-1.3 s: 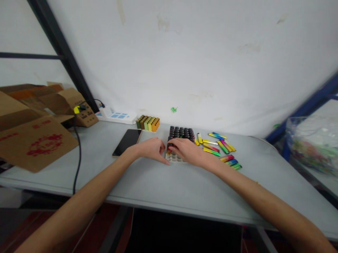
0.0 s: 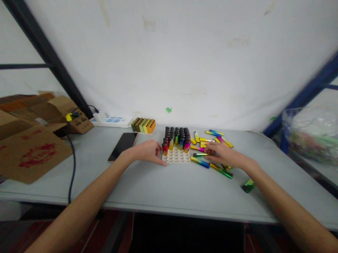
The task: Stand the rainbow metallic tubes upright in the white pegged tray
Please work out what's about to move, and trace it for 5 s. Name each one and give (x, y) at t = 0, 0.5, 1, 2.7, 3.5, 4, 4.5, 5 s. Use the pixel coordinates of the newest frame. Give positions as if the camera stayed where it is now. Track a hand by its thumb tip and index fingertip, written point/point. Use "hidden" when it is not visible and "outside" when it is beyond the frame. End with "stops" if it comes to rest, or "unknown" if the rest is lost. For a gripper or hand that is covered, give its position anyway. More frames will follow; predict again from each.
green and gold metallic tube: (201, 155) (198, 153) (204, 147) (208, 146) (178, 144) stops
right hand: (205, 158)/(207, 156) (200, 156)/(200, 153) (201, 153)/(202, 149) (206, 137)/(204, 150) (179, 139)/(180, 135) (175, 140)/(175, 137) (176, 140)/(175, 136) (206, 137)/(204, 136)

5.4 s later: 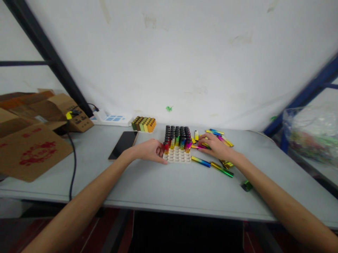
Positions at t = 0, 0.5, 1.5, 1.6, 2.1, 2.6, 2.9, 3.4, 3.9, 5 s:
magenta and gold metallic tube: (199, 147) (203, 140) (209, 140) (210, 141) (201, 140) (192, 148) (190, 148) stops
blue and gold metallic tube: (201, 162) (201, 162) (201, 162) (201, 162) (201, 162) (201, 162) (201, 162) (201, 160) (209, 141) hidden
right hand: (199, 148)/(197, 147) (204, 143)/(202, 140) (202, 139)/(211, 150) (203, 140)/(210, 150) (200, 142)/(199, 144) (195, 146)/(195, 150) (193, 149)/(193, 151) (198, 165)/(201, 161) (203, 144)/(204, 144) unknown

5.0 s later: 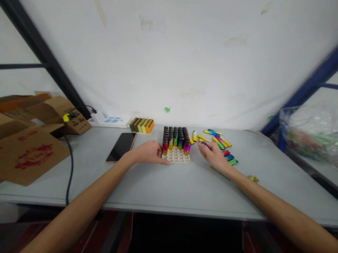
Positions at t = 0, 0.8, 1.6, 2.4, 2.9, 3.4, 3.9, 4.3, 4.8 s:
blue and gold metallic tube: hidden (198, 139) (186, 142) (181, 146) stops
red and gold metallic tube: hidden hidden hidden (207, 141) (205, 144) (211, 133) (202, 138) (204, 145) (202, 140)

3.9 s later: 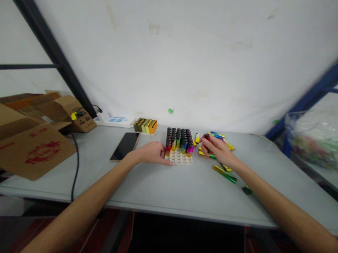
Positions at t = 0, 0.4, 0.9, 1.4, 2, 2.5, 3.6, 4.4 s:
red and gold metallic tube: (206, 141) (208, 147) (205, 142) (180, 153) (167, 156) stops
silver and gold metallic tube: (197, 138) (197, 138) (197, 138) (197, 138) (197, 138) (197, 138) (208, 137) (204, 139)
right hand: (204, 141)/(205, 148) (205, 139)/(209, 153) (207, 135)/(201, 146) (178, 148)/(181, 147) (167, 153)/(171, 151) (175, 145)/(182, 150) (206, 134)/(207, 142) (201, 142)/(200, 144)

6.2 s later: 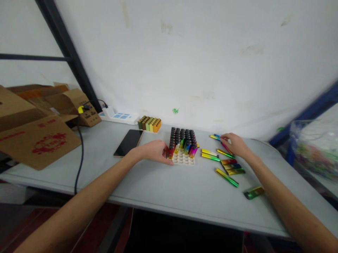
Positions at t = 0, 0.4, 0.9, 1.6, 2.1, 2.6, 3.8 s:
green and gold metallic tube: (226, 153) (224, 150) (220, 142) (219, 140) (218, 143) (217, 144) (181, 146)
right hand: (219, 137)/(218, 138) (220, 153)/(222, 152) (216, 139)/(217, 140) (213, 137)/(216, 149) (210, 141)/(217, 152) (209, 143)/(216, 152) (184, 142)/(182, 139)

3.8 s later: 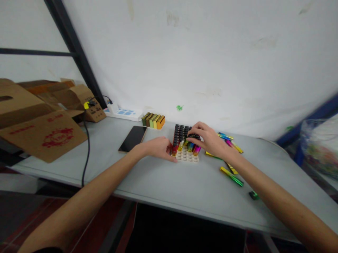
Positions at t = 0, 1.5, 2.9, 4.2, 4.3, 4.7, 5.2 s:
silver and gold metallic tube: hidden (212, 151) (225, 144) (184, 146) (181, 147) (181, 149) (181, 149)
right hand: (188, 140)/(186, 137) (215, 156)/(216, 154) (222, 136)/(224, 149) (184, 147)/(185, 145) (182, 147)/(183, 145) (180, 145)/(181, 143) (179, 145)/(184, 146)

